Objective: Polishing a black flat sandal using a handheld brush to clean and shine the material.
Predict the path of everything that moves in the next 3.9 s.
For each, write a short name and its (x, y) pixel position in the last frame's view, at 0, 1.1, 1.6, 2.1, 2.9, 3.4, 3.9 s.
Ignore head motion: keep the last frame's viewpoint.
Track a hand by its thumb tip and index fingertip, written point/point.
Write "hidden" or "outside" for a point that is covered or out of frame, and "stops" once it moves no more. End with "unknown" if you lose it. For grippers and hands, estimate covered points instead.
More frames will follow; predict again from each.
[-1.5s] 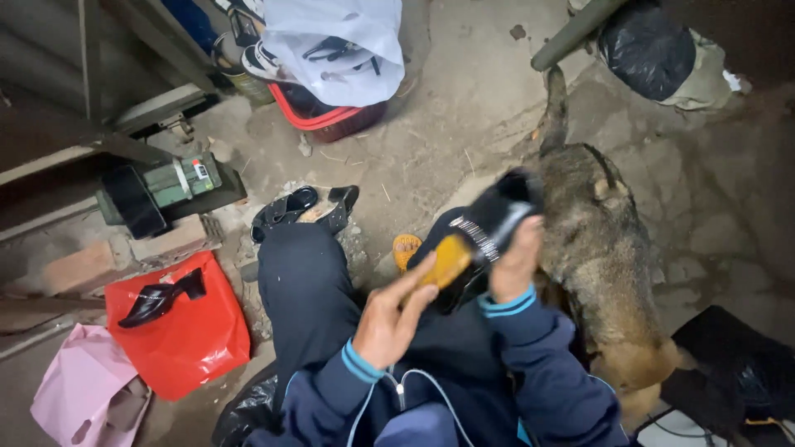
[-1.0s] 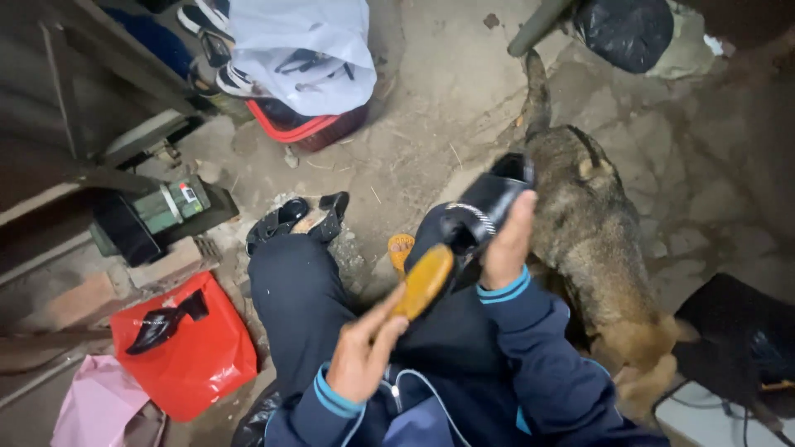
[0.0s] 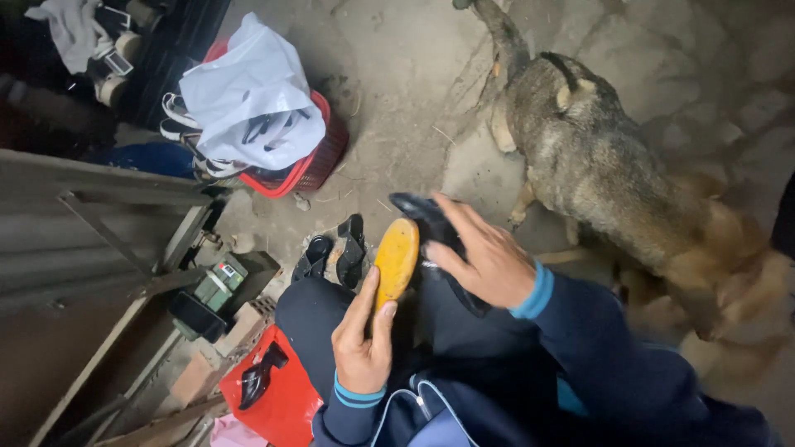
yellow oval shoe brush: (395, 263) (392, 250) (416, 263) (348, 240) (410, 273) (415, 253) (408, 261)
black open-toe sandal with silver trim: (437, 243) (418, 258) (398, 240) (411, 255) (397, 250) (398, 252) (449, 262)
left hand: (388, 306)/(372, 274) (371, 294)/(362, 263) (383, 300)/(377, 277) (343, 285)/(330, 256) (411, 333)/(399, 298) (416, 316)/(414, 286) (383, 303)/(373, 271)
right hand: (430, 257)/(434, 196) (443, 303)/(433, 249) (446, 293)/(437, 258) (442, 288)/(419, 248) (445, 293)/(447, 235) (444, 293)/(464, 228) (468, 289)/(479, 231)

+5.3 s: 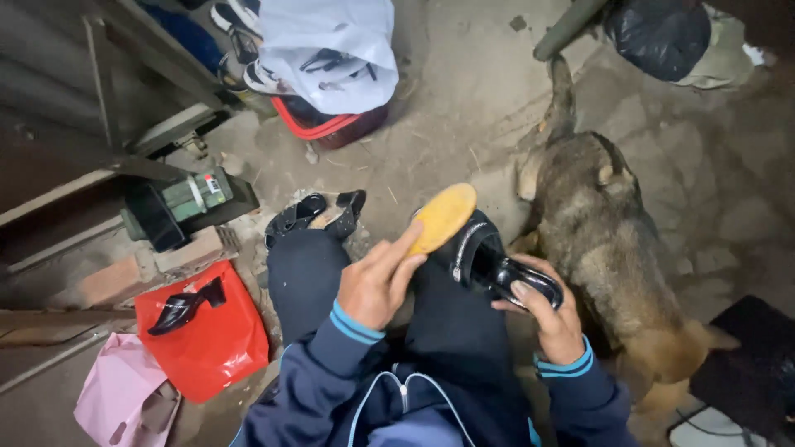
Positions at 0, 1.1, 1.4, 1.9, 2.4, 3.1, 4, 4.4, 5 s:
yellow oval shoe brush: (442, 219) (449, 250) (450, 260) (429, 251) (413, 246) (413, 232) (425, 234) (496, 298) (466, 297)
black open-toe sandal with silver trim: (492, 260) (485, 262) (486, 265) (492, 267) (480, 272) (471, 281) (474, 249) (468, 236) (481, 232)
left hand: (409, 256)/(404, 224) (421, 282)/(417, 251) (420, 293)/(418, 266) (402, 290)/(400, 260) (390, 291)/(392, 257) (397, 286)/(405, 268) (413, 278)/(413, 255) (451, 332)/(467, 314) (433, 329)/(438, 296)
right hand: (515, 287)/(510, 265) (544, 274)/(496, 267) (536, 278)/(501, 275) (550, 286)/(516, 280) (524, 308)/(504, 269) (503, 327)/(497, 274) (529, 260)/(481, 249) (530, 264)/(473, 251) (528, 261)/(481, 245)

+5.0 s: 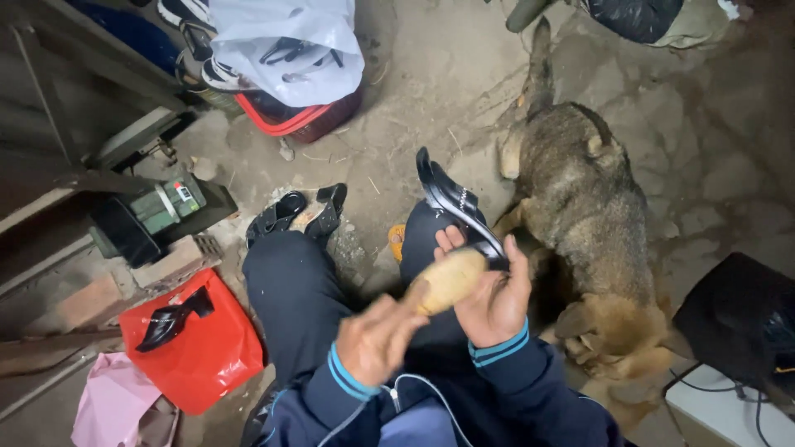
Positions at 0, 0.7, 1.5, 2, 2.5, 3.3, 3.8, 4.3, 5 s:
yellow oval shoe brush: (447, 281) (403, 195) (408, 221) (439, 236) (457, 247) (448, 238) (441, 236) (452, 260) (448, 297)
black open-toe sandal with silver trim: (458, 211) (458, 225) (484, 255) (498, 267) (488, 269) (465, 261) (458, 258) (449, 221) (440, 230)
left hand: (416, 316)/(417, 282) (395, 243)/(391, 218) (386, 264)/(384, 231) (406, 267)/(406, 235) (412, 271)/(415, 255) (407, 267)/(405, 241) (396, 267)/(402, 240) (410, 297)/(419, 256) (407, 329)/(417, 289)
right hand: (509, 238)/(460, 224) (511, 246)/(473, 243) (534, 285)/(508, 255) (519, 311)/(521, 262) (502, 313)/(508, 262) (472, 303)/(484, 253) (464, 305)/(476, 263) (453, 300)/(475, 259) (448, 295)/(510, 234)

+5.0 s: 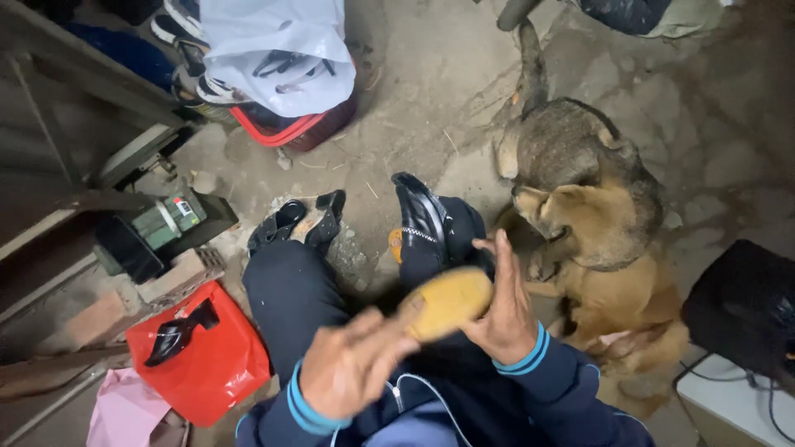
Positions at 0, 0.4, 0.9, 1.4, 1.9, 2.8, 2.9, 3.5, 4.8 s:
yellow oval shoe brush: (445, 304) (431, 271) (412, 219) (407, 211) (393, 205) (390, 210) (391, 201) (421, 235) (419, 217)
black open-toe sandal with silver trim: (435, 236) (438, 235) (461, 258) (460, 254) (459, 253) (482, 232) (459, 232) (457, 209) (473, 229)
left hand: (405, 338)/(414, 297) (411, 329)/(416, 284) (385, 264)/(385, 223) (381, 252)/(380, 213) (371, 244)/(370, 209) (366, 244)/(372, 219) (375, 243)/(375, 216) (413, 285)/(412, 254) (401, 261)/(397, 225)
right hand: (447, 301)/(504, 237) (449, 301)/(511, 241) (470, 307)/(497, 262) (474, 305)/(494, 262) (474, 301)/(492, 259) (505, 293)/(506, 251) (484, 285)/(469, 275) (498, 231)/(438, 228) (520, 259)/(467, 269)

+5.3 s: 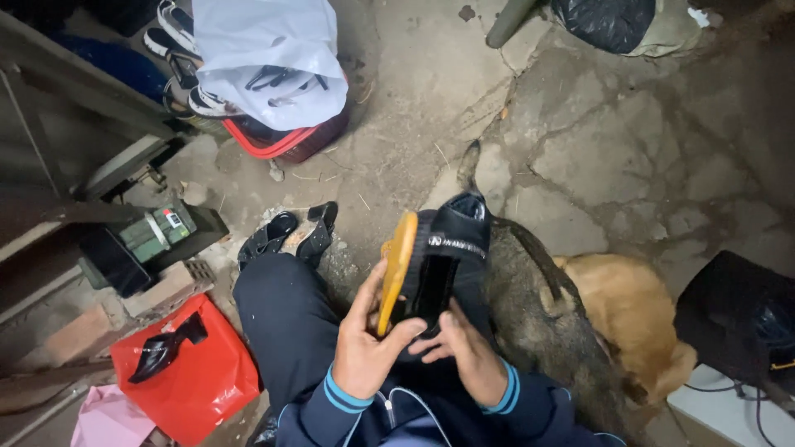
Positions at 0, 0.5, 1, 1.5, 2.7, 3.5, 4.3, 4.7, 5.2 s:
yellow oval shoe brush: (399, 271) (409, 269) (435, 314) (432, 250) (419, 320) (425, 266) (438, 262) (396, 239) (386, 232)
black open-toe sandal with silver trim: (450, 261) (468, 281) (488, 232) (436, 267) (479, 252) (459, 306) (472, 311) (469, 309) (466, 308)
left hand: (422, 323)/(387, 264) (426, 320)/(404, 261) (407, 353)/(409, 314) (420, 303)/(420, 276) (393, 355)/(393, 319) (396, 304)/(398, 281) (403, 291)/(410, 270) (387, 284)/(388, 262) (383, 282)/(382, 258)
right hand: (448, 315)/(431, 301) (543, 274)/(506, 249) (533, 217)/(488, 193) (459, 254)/(463, 224) (527, 213)/(461, 213) (498, 238)/(440, 242) (500, 254)/(455, 238) (483, 263)/(449, 235) (473, 275)/(453, 234)

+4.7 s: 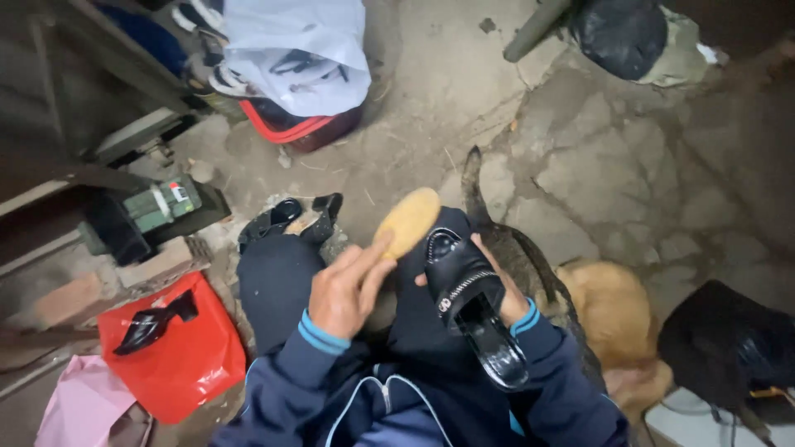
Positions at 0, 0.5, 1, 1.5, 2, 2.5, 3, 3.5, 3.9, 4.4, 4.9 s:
yellow oval shoe brush: (407, 223) (398, 216) (408, 213) (413, 226) (412, 209) (372, 208) (348, 274) (391, 264) (359, 237) (396, 260) (446, 214)
black open-toe sandal with silver trim: (471, 302) (467, 300) (459, 291) (455, 287) (430, 254) (409, 260) (425, 236) (421, 290) (401, 319) (431, 273) (475, 210)
left hand: (395, 268)/(398, 246) (392, 264)/(392, 241) (391, 265)/(395, 235) (385, 273)/(394, 260) (379, 252)/(379, 217) (346, 253)/(336, 219) (342, 318)/(334, 286) (374, 309)/(367, 272) (357, 297)/(346, 262) (375, 307)/(370, 273) (419, 275)/(412, 236)
right hand: (490, 256)/(457, 228) (478, 267)/(461, 228) (463, 266)/(461, 221) (450, 268)/(460, 218) (430, 220)/(438, 175) (423, 226)/(408, 194) (441, 217)/(455, 179) (437, 225)/(399, 228) (408, 254)/(377, 269) (453, 239)/(451, 209) (470, 236)/(495, 200)

